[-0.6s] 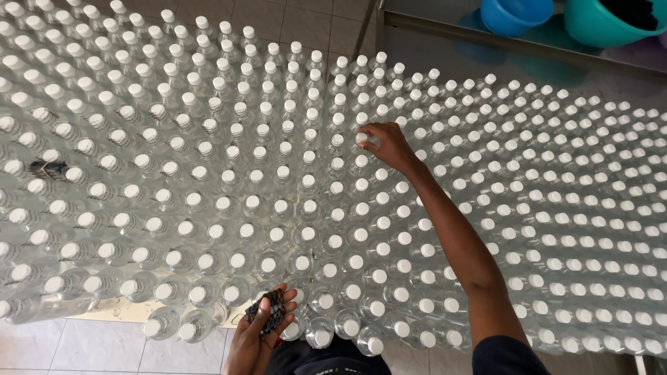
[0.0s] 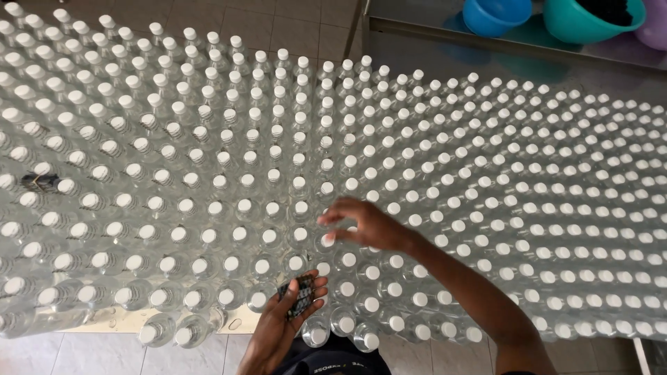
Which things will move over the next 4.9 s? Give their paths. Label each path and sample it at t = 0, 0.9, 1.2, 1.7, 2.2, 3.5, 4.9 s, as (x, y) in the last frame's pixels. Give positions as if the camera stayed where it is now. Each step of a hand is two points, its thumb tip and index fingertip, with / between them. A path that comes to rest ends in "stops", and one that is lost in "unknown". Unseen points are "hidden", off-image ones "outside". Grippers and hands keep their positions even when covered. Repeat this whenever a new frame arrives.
bunch of dark printed plastic cap seals: (298, 296) (322, 305) (307, 311) (313, 306) (313, 319) (310, 341) (358, 316)
clear plastic cap seal: hidden (361, 185) (352, 154) (360, 161) hidden hidden hidden
left hand: (294, 282)/(315, 274) (323, 295)/(338, 286) (307, 300)/(320, 290) (312, 296)/(324, 286) (312, 309)/(326, 295) (307, 333)/(318, 317) (363, 309)/(370, 295)
right hand: (329, 239)/(319, 223) (357, 188)/(351, 174) (352, 152)/(345, 145) (355, 167)/(358, 163) (354, 187)/(348, 170) (375, 141)/(368, 133) (384, 310)/(367, 289)

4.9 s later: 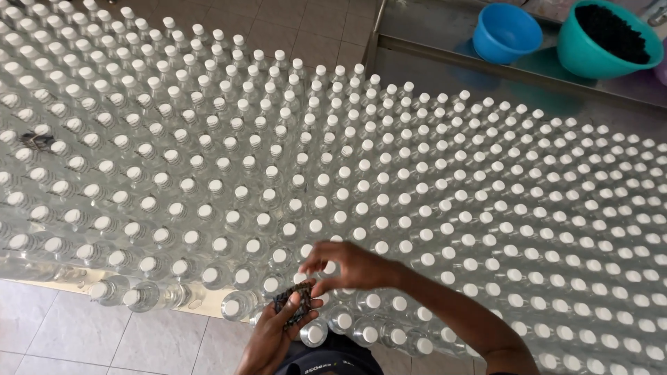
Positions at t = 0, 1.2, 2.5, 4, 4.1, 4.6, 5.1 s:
bunch of dark printed plastic cap seals: (294, 303) (263, 327) (294, 315) (287, 316) (290, 315) (293, 310) (299, 307)
left hand: (297, 295)/(314, 286) (263, 318)/(280, 302) (300, 305)/(319, 295) (288, 306)/(301, 293) (292, 305)/(305, 292) (296, 300)/(310, 288) (303, 296)/(315, 285)
right hand: (314, 296)/(303, 274) (363, 156)/(357, 152) (315, 295)/(309, 275) (387, 158)/(391, 154) (385, 161)/(393, 159) (385, 163)/(385, 148) (382, 171)/(381, 152)

